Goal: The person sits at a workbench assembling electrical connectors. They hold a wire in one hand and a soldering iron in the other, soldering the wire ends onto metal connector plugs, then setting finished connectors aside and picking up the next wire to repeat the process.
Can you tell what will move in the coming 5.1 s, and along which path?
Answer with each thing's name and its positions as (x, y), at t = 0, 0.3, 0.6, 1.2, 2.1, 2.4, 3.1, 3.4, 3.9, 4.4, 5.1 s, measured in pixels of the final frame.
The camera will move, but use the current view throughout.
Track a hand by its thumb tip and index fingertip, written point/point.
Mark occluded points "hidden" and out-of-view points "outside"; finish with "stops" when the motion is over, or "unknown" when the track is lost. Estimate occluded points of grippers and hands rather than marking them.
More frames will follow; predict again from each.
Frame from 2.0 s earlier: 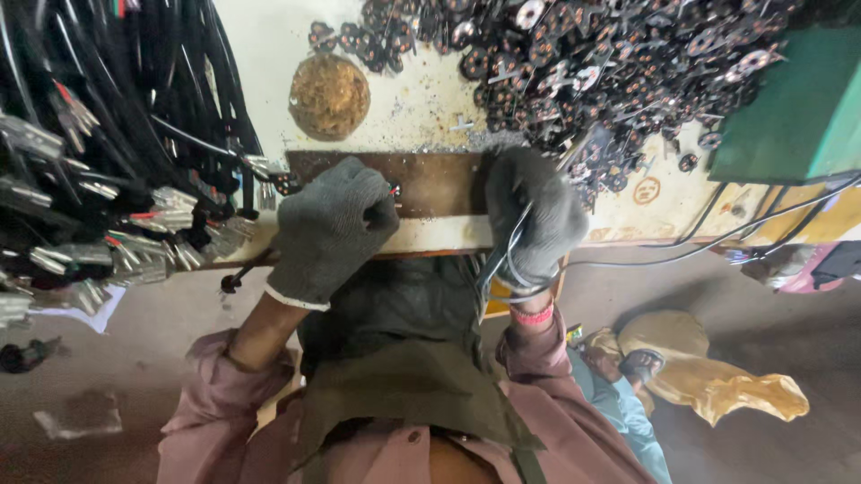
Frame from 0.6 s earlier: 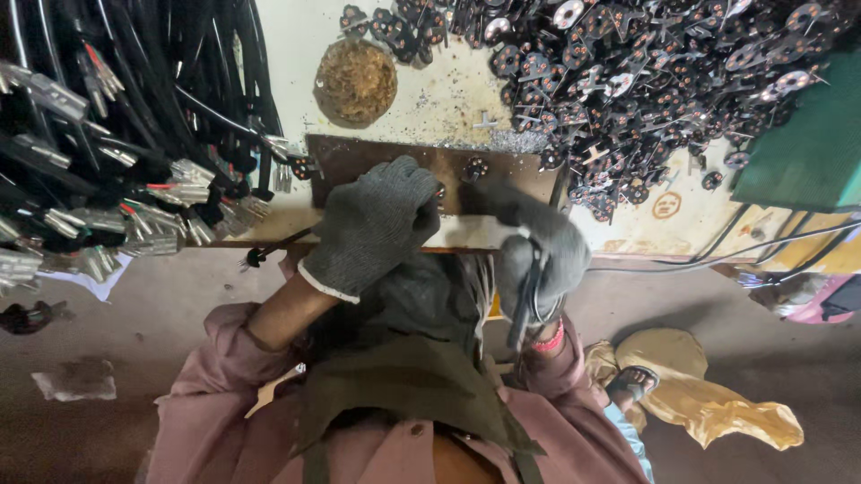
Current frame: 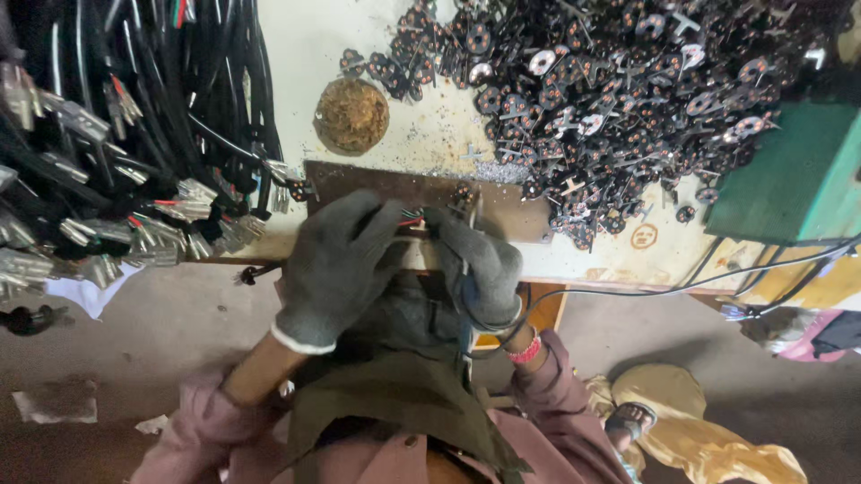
soldering iron: (467, 276) (526, 271) (527, 248) (515, 271) (478, 284) (489, 280) (498, 288) (490, 290) (506, 285) (506, 280) (492, 264)
black cable with connector: (383, 222) (456, 209) hidden hidden hidden hidden hidden hidden hidden hidden hidden
black cable with colored wires: hidden hidden hidden hidden hidden (418, 235) (428, 254) (417, 261) (433, 257) (438, 253) (371, 203)
left hand: (393, 242)/(389, 212) (433, 206)/(438, 181) (519, 324)/(552, 291) (298, 99)/(260, 83) (421, 278)/(418, 260) (401, 251)/(398, 240) (420, 269)/(418, 251) (403, 265)/(408, 247) (416, 266)/(419, 248) (431, 262)/(430, 255) (365, 200)/(351, 194)
right hand: (449, 244)/(454, 230) (523, 228)/(526, 223) (497, 235)/(510, 219) (502, 223)/(512, 216) (494, 237)/(491, 228) (467, 243)/(481, 231) (447, 257)/(481, 242) (445, 262)/(467, 241) (484, 249)/(503, 233) (452, 259)/(498, 235) (459, 227)/(487, 212)

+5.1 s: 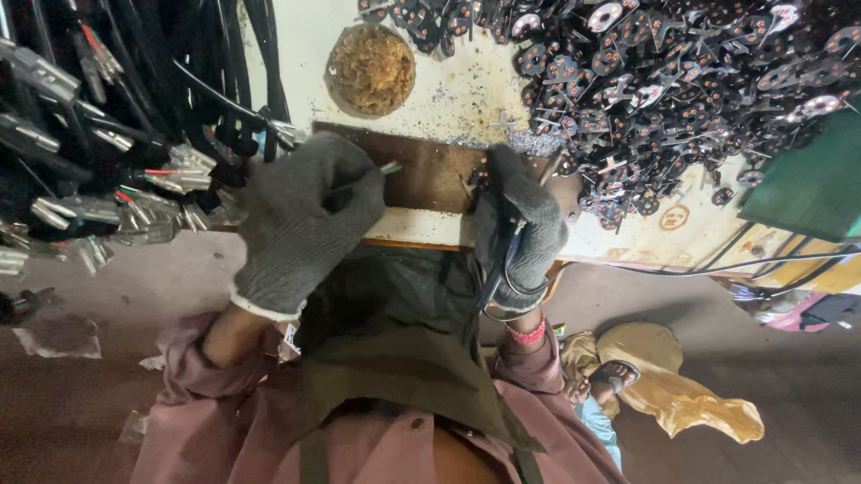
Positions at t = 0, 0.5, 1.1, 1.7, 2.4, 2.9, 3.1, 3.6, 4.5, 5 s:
soldering iron: (513, 242) (501, 272) (494, 267) (493, 269) (496, 268) (496, 262) (492, 262) (587, 289) (477, 265) (500, 258)
black cable with colored wires: (386, 171) (289, 242) (291, 240) (296, 237) (296, 237) (296, 236) (295, 237) (284, 238) (291, 242) (417, 202)
round black connector plug: (479, 179) (447, 178) (446, 177) (449, 179) (450, 181) (450, 177) (449, 176) (441, 185) (445, 179) (449, 173)
left hand: (380, 167)/(364, 161) (435, 195)/(421, 193) (436, 193)/(423, 194) (443, 196)/(433, 199) (440, 200)/(431, 200) (442, 197)/(431, 201) (443, 195)/(431, 198) (431, 205)/(437, 188) (438, 188)/(420, 185) (442, 204)/(418, 184)
right hand: (479, 200)/(512, 185) (480, 240)/(487, 228) (468, 256)/(481, 235) (465, 251)/(477, 233) (469, 250)/(482, 232) (477, 242)/(479, 229) (472, 236)/(476, 224) (564, 254)/(555, 235) (450, 224)/(463, 212) (455, 229)/(487, 213)

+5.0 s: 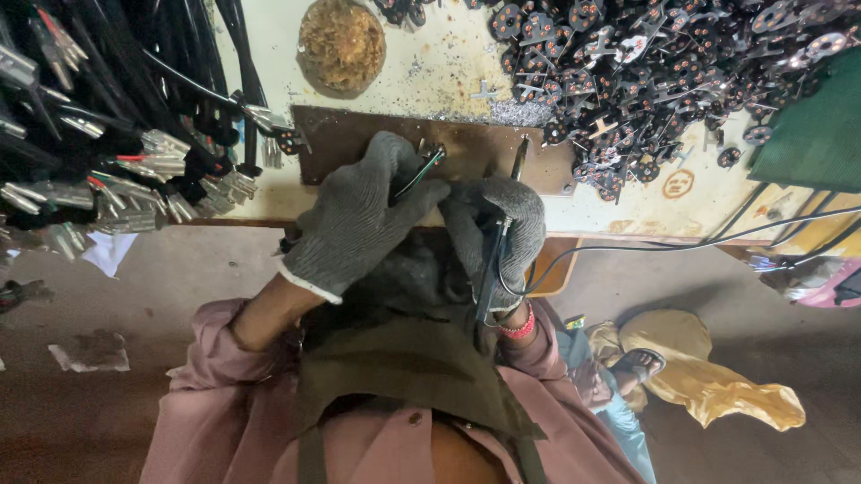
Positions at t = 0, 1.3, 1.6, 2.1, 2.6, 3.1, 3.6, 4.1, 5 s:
soldering iron: (499, 239) (504, 235) (514, 232) (540, 226) (493, 235) (485, 224) (483, 228) (485, 225) (472, 257)
black cable with colored wires: (408, 186) (420, 167) (434, 195) (312, 74) (406, 194) (431, 203) (438, 210) (283, 237) (290, 236)
round black connector plug: (436, 152) (425, 150) (430, 149) (417, 151) (403, 154) (435, 172) stops
left hand: (433, 186)/(408, 168) (422, 201)/(416, 190) (424, 201)/(420, 191) (302, 91)/(279, 86) (402, 205)/(398, 195) (420, 200)/(419, 184) (428, 208)/(428, 191) (428, 175)/(418, 167) (426, 197)/(427, 177)
right hand: (452, 214)/(482, 194) (451, 200)/(492, 166) (458, 200)/(505, 168) (496, 194)/(546, 180) (456, 198)/(479, 183) (446, 188)/(461, 168) (444, 193)/(468, 161) (441, 187)/(460, 161) (446, 234)/(454, 224)

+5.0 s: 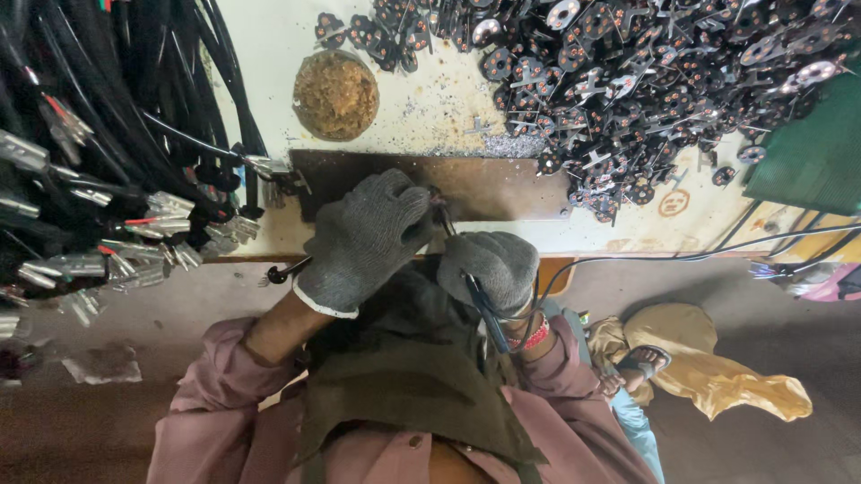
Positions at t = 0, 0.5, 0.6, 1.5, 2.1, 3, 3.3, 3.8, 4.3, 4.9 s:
soldering iron: (472, 280) (480, 275) (487, 275) (485, 283) (492, 271) (506, 267) (521, 293) (510, 244) (497, 254) (536, 306)
black cable with colored wires: (293, 268) (294, 267) (295, 268) (295, 269) (294, 269) (294, 269) (259, 274) (263, 272) (261, 275) (276, 266)
round black connector plug: (436, 196) (434, 192) (436, 194) (435, 197) (436, 193) (438, 194) (389, 196) (398, 191) (399, 192) (419, 204)
left hand: (425, 222)/(426, 204) (431, 213)/(420, 204) (429, 215)/(422, 203) (438, 225)/(424, 213) (437, 219)/(420, 213) (433, 221)/(425, 209) (386, 200)/(379, 204) (390, 199)/(377, 204) (391, 201)/(380, 208) (409, 211)/(403, 209)
right hand: (446, 256)/(453, 249) (457, 249)/(463, 244) (461, 246)/(468, 244) (457, 260)/(467, 249) (462, 252)/(471, 237) (481, 244)/(489, 224) (496, 248)/(492, 230) (485, 194)/(501, 180) (470, 209)/(478, 195) (491, 243)/(495, 228)

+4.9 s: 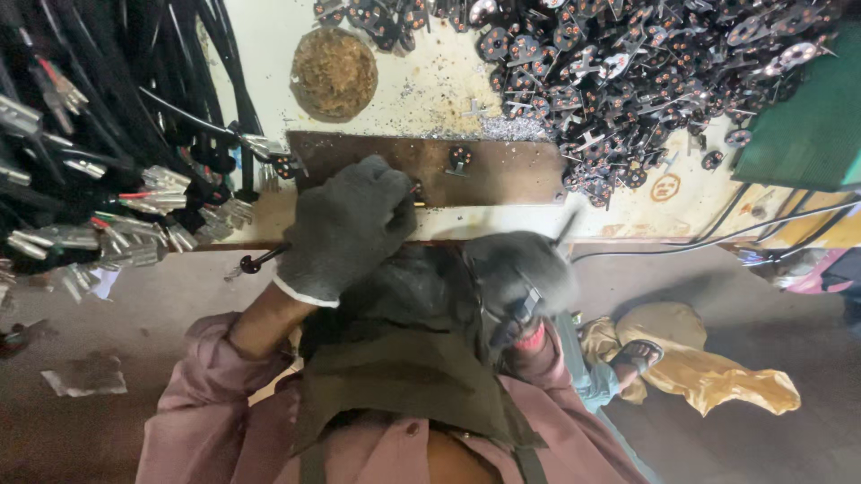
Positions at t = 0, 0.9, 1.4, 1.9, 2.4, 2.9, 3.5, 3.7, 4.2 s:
soldering iron: (534, 289) (529, 244) (528, 265) (526, 231) (542, 251) (529, 284) (553, 265) (488, 242) (504, 250)
black cable with colored wires: (272, 254) (374, 219) hidden hidden hidden hidden hidden hidden hidden
black cable with colored wires: hidden hidden hidden hidden (151, 143) (336, 191) (430, 216) (419, 202) (429, 218)
round black connector plug: (416, 191) (437, 192) hidden hidden hidden hidden hidden hidden hidden
left hand: (406, 198)/(399, 196) (368, 240)/(368, 208) (528, 262)/(544, 236) (197, 30)/(178, 22) (179, 132)/(73, 96) (388, 252)/(392, 235) (417, 229)/(414, 227) (402, 226)/(399, 216) (409, 236)/(414, 212)
right hand: (488, 227)/(492, 213) (493, 198)/(499, 189) (522, 187)/(528, 178) (508, 183)/(513, 169) (533, 220)/(547, 192) (505, 220)/(504, 211) (527, 217)/(542, 203) (456, 203)/(460, 194) (441, 231)/(490, 197)

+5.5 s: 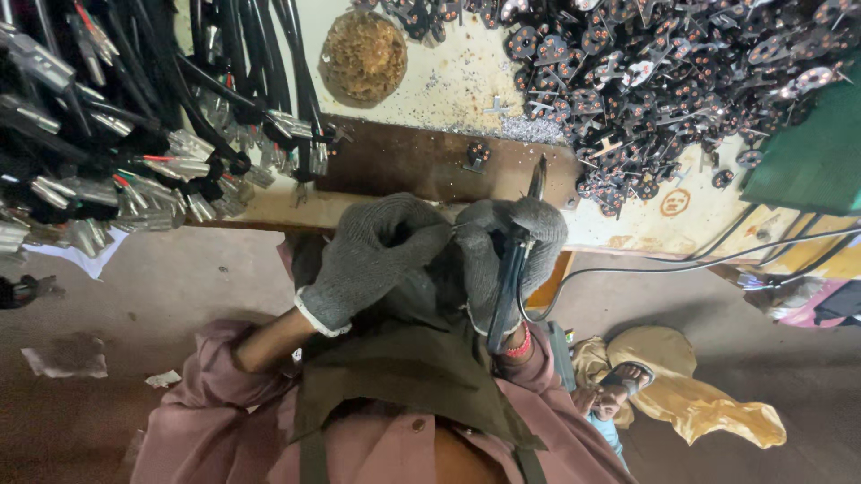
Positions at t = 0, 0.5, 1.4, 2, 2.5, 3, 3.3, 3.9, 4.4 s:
soldering iron: (518, 255) (508, 223) (493, 261) (477, 272) (485, 269) (490, 268) (487, 266) (492, 259) (484, 262)
black cable with colored wires: (451, 229) (321, 107) (290, 242) (297, 244) (289, 250) stops
round black connector plug: (478, 155) (474, 161) (443, 168) (442, 174) (443, 169) stops
left hand: (438, 234)/(438, 226) (343, 64)/(334, 93) (429, 188)/(424, 181) (433, 201)/(429, 191) (436, 192)/(428, 187) (437, 193)/(432, 185) (435, 198)/(431, 191) stops
right hand: (472, 228)/(525, 213) (462, 183)/(501, 168) (466, 243)/(475, 232) (445, 253)/(461, 235) (454, 246)/(469, 233) (465, 235)/(472, 229) (460, 243)/(467, 231) (458, 230)/(472, 220) (455, 241)/(470, 229)

